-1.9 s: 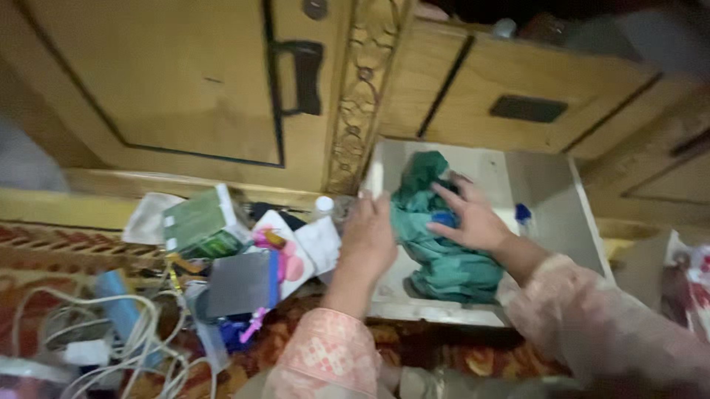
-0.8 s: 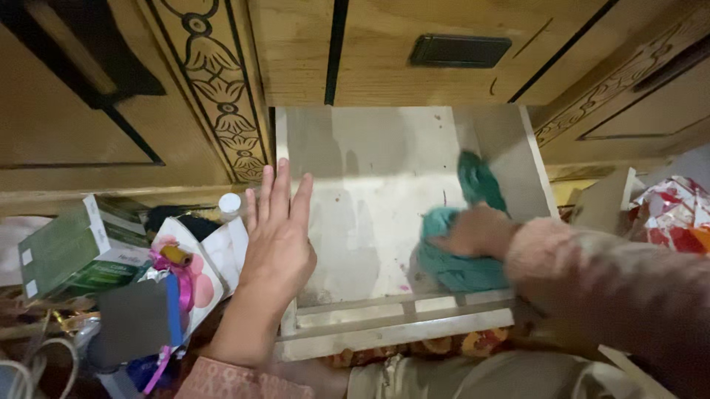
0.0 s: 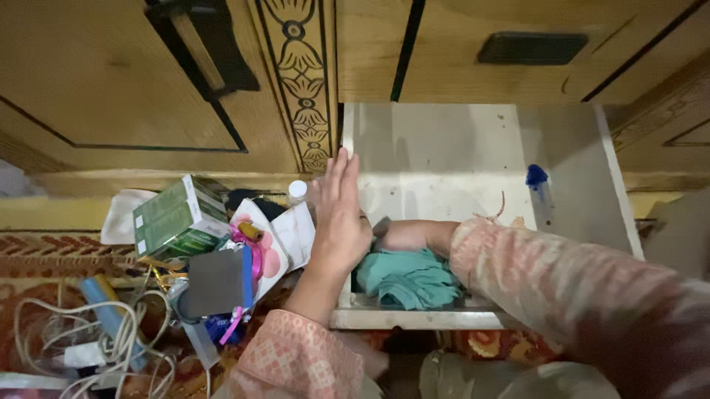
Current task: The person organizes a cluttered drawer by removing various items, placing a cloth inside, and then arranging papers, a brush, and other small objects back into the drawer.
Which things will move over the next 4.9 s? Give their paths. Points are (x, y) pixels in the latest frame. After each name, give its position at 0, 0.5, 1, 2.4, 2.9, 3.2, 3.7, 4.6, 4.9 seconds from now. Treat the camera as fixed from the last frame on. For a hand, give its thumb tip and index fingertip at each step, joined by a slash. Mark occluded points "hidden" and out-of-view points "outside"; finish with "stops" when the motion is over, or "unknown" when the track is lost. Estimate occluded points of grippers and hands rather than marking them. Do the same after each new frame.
green cloth: (408, 277) (265, 309) (295, 347) (494, 373) (400, 294) (419, 260) (417, 310) (448, 313) (448, 302)
left hand: (353, 215)/(352, 159) (125, 209)/(159, 204) (279, 245)/(270, 208) (359, 234)/(352, 212) (329, 201)/(340, 200) (352, 205)/(341, 187) (353, 201)/(343, 183) stops
right hand: (377, 258)/(366, 251) (228, 227)/(198, 199) (274, 225)/(270, 179) (618, 301)/(628, 281) (390, 227)/(389, 230) (409, 152)/(417, 153) (382, 289)/(355, 283) (384, 284)/(359, 284) (383, 222)/(377, 212)

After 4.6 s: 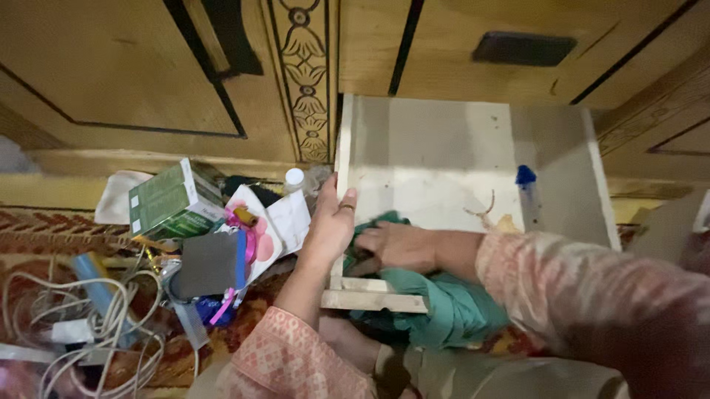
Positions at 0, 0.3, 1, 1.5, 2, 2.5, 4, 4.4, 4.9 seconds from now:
green cloth: (444, 305) (450, 297) (459, 297) (384, 233) (411, 307) (566, 286) (452, 333) stops
red floral wrapping paper: outside outside outside outside outside outside outside outside (709, 282)
left hand: (352, 190)/(342, 172) (351, 190)/(341, 171) (353, 187)/(346, 171) (294, 177)/(341, 177) (424, 265)/(403, 225) (589, 317)/(582, 269) outside outside outside
right hand: (381, 275)/(356, 274) (383, 213)/(377, 203) (507, 271)/(503, 241) (357, 192)/(371, 139) (419, 298)/(421, 267) (642, 313)/(673, 282) outside outside outside

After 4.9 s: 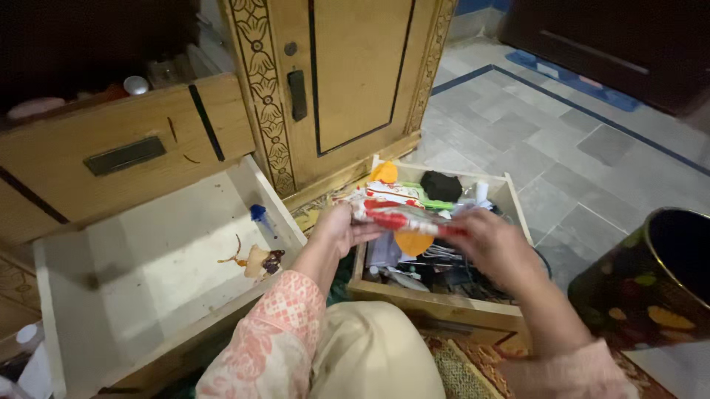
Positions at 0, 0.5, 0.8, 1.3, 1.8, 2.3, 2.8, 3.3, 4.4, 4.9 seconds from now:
red floral wrapping paper: (402, 213) (411, 143) (436, 89) (312, 197) (225, 262) (223, 249) (220, 245) (235, 254) (217, 249) (217, 247)
notebook with magenta cover: hidden (377, 218) (398, 199) stops
left hand: (358, 205)/(373, 202) (342, 212)/(347, 217) (354, 215)/(361, 215) (244, 211)/(270, 201) (167, 301)/(170, 292) (161, 270)/(152, 261) (238, 288)/(218, 244) (235, 240)/(221, 209) (224, 332)/(219, 275) (221, 336)/(219, 272)
right hand: (450, 249)/(449, 219) (475, 103)/(478, 100) (538, 46)/(537, 33) (350, 281)/(334, 269) (253, 366)/(233, 362) (264, 284)/(256, 285) (256, 309)/(274, 297) (251, 304)/(269, 297) (259, 297)/(261, 268) (261, 277)/(263, 270)

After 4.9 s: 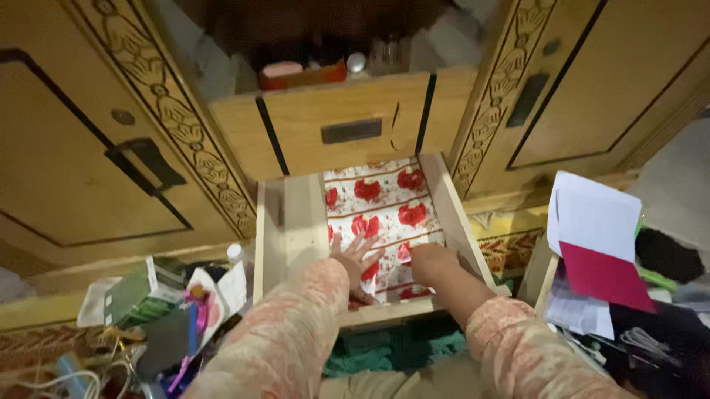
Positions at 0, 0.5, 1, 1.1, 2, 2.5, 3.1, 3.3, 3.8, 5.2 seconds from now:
red floral wrapping paper: (379, 222) (378, 220) (385, 228) (384, 229) (384, 236) (381, 234) (379, 239) (371, 226) stops
pink and white packet: (205, 294) (205, 294) (205, 294) (205, 294) (205, 294) (205, 294) (205, 294) (205, 294) (205, 294) (139, 266)
folded white paper: (233, 286) (233, 286) (233, 286) (233, 286) (233, 286) (233, 286) (233, 286) (233, 286) (238, 286) (225, 237)
left hand: (373, 309)/(383, 249) (371, 308)/(381, 247) (368, 315)/(385, 249) (371, 316)/(386, 249) (365, 257)/(353, 199) (370, 316)/(360, 252) (358, 298)/(347, 249) (334, 279)/(315, 248) (178, 327)/(179, 321) (124, 300)/(117, 288)
right hand: (419, 270)/(419, 263) (360, 225)/(383, 197) (418, 298)/(430, 238) (418, 307)/(430, 238) (419, 310)/(430, 242) (406, 315)/(428, 241) (405, 301)/(422, 265) (381, 279)/(399, 253) (227, 317)/(214, 296) (219, 228)/(211, 227)

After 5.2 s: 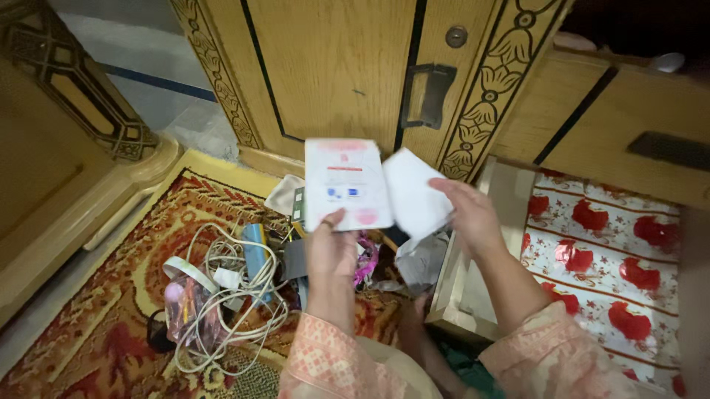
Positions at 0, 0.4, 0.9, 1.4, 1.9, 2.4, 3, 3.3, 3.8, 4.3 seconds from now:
green box: (298, 204) (298, 204) (298, 204) (298, 204) (298, 204) (298, 204) (298, 204) (298, 204) (314, 201) (311, 203)
pink and white packet: (345, 184) (401, 196) (436, 177) (455, 165) (452, 203) (490, 217) (464, 211) (304, 201) (285, 206) (274, 204)
folded white paper: (416, 194) (446, 190) (387, 171) (401, 152) (412, 188) (449, 197) (425, 194) (276, 202) (270, 204) (260, 204)
translucent plastic pouch: (422, 264) (422, 264) (422, 264) (373, 221) (416, 274) (493, 278) (475, 281) hidden hidden hidden
left hand: (339, 212)/(331, 196) (373, 208)/(371, 206) (408, 251)/(400, 243) (360, 215)/(357, 202) (421, 226)/(426, 212) (464, 264)/(464, 243) (433, 203)/(453, 209) (306, 215)/(298, 206) (281, 215)/(266, 211) (274, 214)/(258, 211)
right hand: (444, 188)/(432, 183) (427, 196)/(439, 172) (448, 191)/(451, 169) (473, 181)/(473, 162) (480, 208)/(463, 206) (519, 232)/(499, 225) (485, 223)/(478, 207) (360, 201)/(370, 184) (332, 221)/(328, 184) (330, 228)/(323, 192)

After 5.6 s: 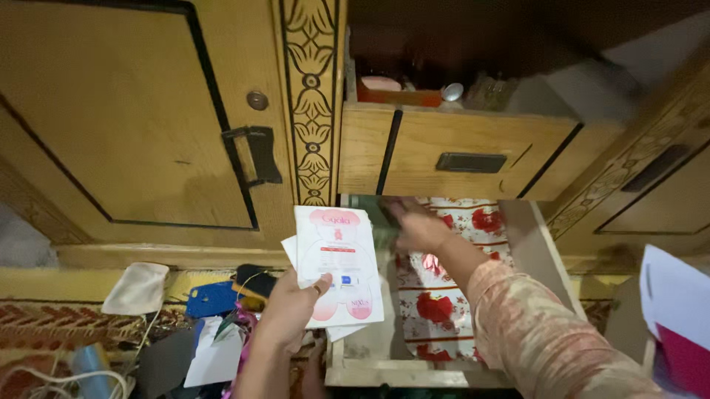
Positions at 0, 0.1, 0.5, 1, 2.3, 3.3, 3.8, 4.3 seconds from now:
red floral wrapping paper: (449, 277) (449, 277) (453, 272) (454, 278) (449, 268) (466, 269) stops
pink and white packet: (338, 264) (333, 263) (332, 266) (343, 272) (412, 307) stops
folded white paper: (294, 255) (287, 255) (286, 258) (300, 259) (370, 286) (376, 284) stops
left hand: (330, 279)/(332, 266) (325, 275)/(329, 263) (324, 277)/(327, 266) (339, 283)/(341, 272) (436, 302)/(419, 263) (376, 235)/(376, 191) (378, 238)/(373, 204) (367, 224)/(365, 213)
right hand: (398, 240)/(385, 199) (392, 231)/(389, 193) (382, 268)/(421, 225) (429, 338)/(446, 273) (437, 256)/(451, 218) (412, 262)/(426, 220) (418, 259)/(428, 212) (419, 265)/(431, 215)

